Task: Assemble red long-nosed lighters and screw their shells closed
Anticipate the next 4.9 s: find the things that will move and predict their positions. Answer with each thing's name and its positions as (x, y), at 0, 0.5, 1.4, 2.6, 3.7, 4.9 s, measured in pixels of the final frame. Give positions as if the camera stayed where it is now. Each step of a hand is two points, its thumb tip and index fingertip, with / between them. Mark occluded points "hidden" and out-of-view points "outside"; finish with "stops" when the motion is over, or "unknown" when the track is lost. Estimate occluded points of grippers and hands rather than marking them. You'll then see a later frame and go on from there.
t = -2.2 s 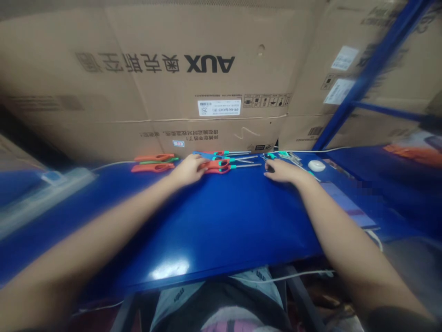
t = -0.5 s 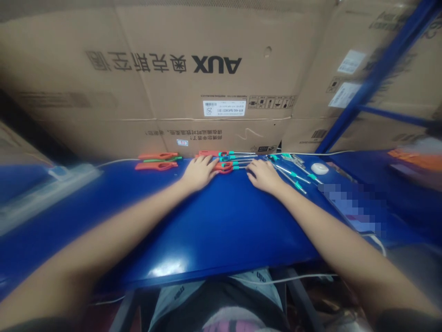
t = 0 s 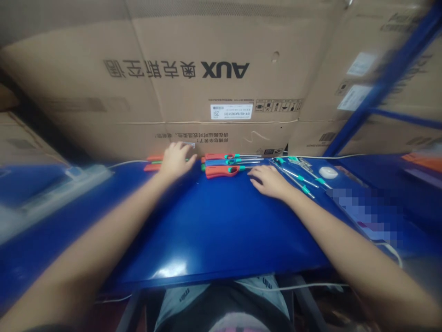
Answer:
red lighter shell half with inner parts: (156, 158) (169, 158) (232, 212) (217, 204) (225, 217) (231, 213)
red long-nosed lighter: (225, 172) (223, 183) (220, 171) stops
left hand: (196, 156)/(194, 150) (175, 161)/(172, 164) (241, 224)/(238, 215) (212, 211)/(211, 204) (216, 228)/(223, 199) (220, 216)/(226, 208)
right hand: (252, 180)/(247, 176) (240, 181)/(234, 176) (231, 174)/(230, 171) (236, 213)/(239, 198) (245, 226)/(250, 220) (286, 175)/(291, 173)

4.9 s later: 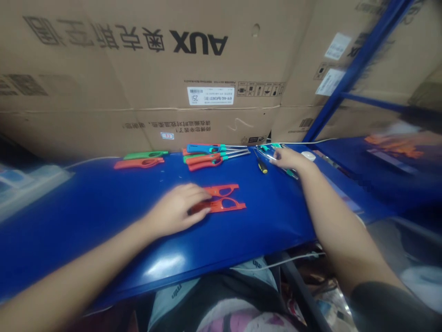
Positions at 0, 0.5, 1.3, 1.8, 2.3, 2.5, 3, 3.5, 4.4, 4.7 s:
red lighter shell half with inner parts: (218, 206) (211, 203) (199, 207) stops
red lighter shell cover half: (215, 191) (209, 190) (198, 192) stops
metal nozzle tube with green collar and wires: (278, 162) (277, 162) (235, 158) (226, 176) (225, 183) (225, 184) (225, 185) (238, 195) (236, 195) (234, 192)
left hand: (208, 209)/(213, 200) (199, 208)/(203, 203) (194, 196)/(193, 181) (201, 198)/(201, 182) (197, 197)/(201, 185) (194, 196)/(200, 182) (194, 191)/(200, 179) (195, 196)/(201, 196) (193, 203)/(201, 202) (192, 202)/(200, 201)
right hand: (270, 162)/(275, 160) (272, 160)/(275, 158) (236, 165)/(239, 165) (229, 180)/(220, 175) (229, 186)/(218, 180) (227, 187)/(221, 185) (226, 188)/(222, 187) (228, 203)/(225, 204) (229, 199)/(225, 201) (228, 195)/(225, 197)

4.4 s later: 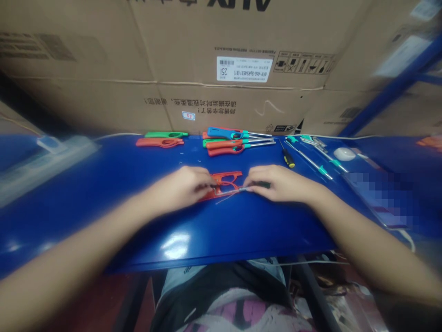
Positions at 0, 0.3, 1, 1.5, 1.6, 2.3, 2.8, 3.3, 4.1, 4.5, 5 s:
red lighter shell half with inner parts: (216, 193) (218, 192) (217, 196) (217, 198) (217, 198) (217, 199) (220, 200) stops
metal nozzle tube with green collar and wires: (258, 186) (257, 183) (260, 192) (249, 193) (249, 192) (247, 196) (255, 192) (252, 195) stops
left hand: (211, 189)/(219, 189) (210, 188)/(219, 187) (210, 189)/(218, 188) (210, 193)/(218, 191) (209, 195)/(217, 192) (209, 196)/(217, 193) (211, 197)/(222, 195) (214, 197)/(224, 194) (219, 190)/(224, 188) (219, 192)/(223, 189) (218, 198)/(226, 197)
right hand: (250, 189)/(245, 191) (249, 185)/(245, 187) (253, 199)/(247, 202) (251, 196)/(248, 200) (251, 197)/(249, 201) (252, 197)/(255, 206) (248, 195)/(250, 199) (246, 201)/(240, 199) (241, 203)/(242, 199) (241, 197)/(242, 200) (246, 201)/(245, 200)

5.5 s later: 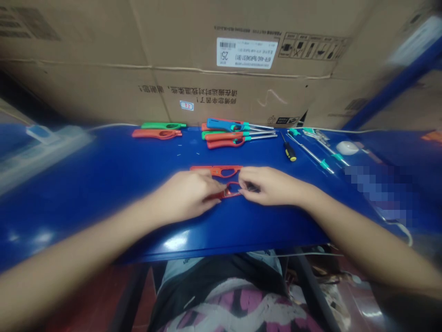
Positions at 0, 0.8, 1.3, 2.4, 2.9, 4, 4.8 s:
metal nozzle tube with green collar and wires: (251, 188) (253, 185) (254, 186) (261, 176) (264, 180) (270, 176) (263, 184)
left hand: (219, 199)/(226, 196) (222, 188)/(224, 188) (218, 190)/(224, 181) (226, 190)/(230, 183) (223, 191)/(230, 185) (229, 188)/(231, 187) (229, 199)/(236, 197)
right hand: (247, 192)/(248, 192) (247, 188)/(250, 189) (249, 194)/(248, 193) (243, 186)/(239, 186) (240, 188)/(241, 188) (237, 187)/(241, 190) (252, 188)/(248, 191)

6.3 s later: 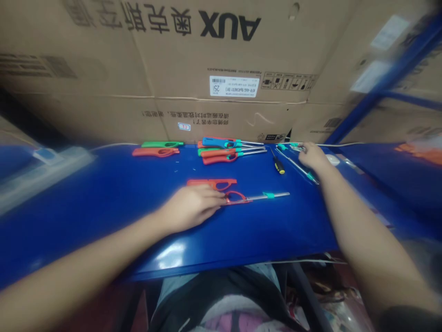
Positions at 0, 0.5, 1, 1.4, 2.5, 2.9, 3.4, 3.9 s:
small green trigger: hidden hidden (292, 149) (294, 146) (243, 179) (246, 177) (243, 181) (233, 197)
right hand: (301, 154)/(295, 148) (294, 151)/(291, 148) (291, 153)/(286, 152) (290, 158)/(288, 154) (237, 184)/(245, 178) (241, 180)/(247, 176) (246, 185)/(251, 186) (242, 196)/(241, 200)

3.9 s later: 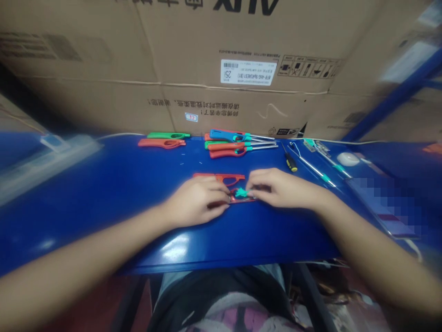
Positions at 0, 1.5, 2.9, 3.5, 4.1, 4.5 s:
red lighter shell half with inner parts: (229, 199) (223, 198) (220, 201) (219, 200) (227, 194) (228, 194)
small green trigger: (241, 194) (233, 195) (232, 197) (234, 196) stops
left hand: (227, 205)/(232, 203) (225, 197)/(228, 195) (221, 205)/(234, 191) (223, 204)/(237, 189) (224, 200)/(235, 190) (222, 201)/(234, 193)
right hand: (251, 193)/(250, 197) (243, 198)/(242, 201) (239, 200)/(240, 197) (239, 200)/(240, 197) (269, 157)/(269, 161) (305, 159)/(298, 152)

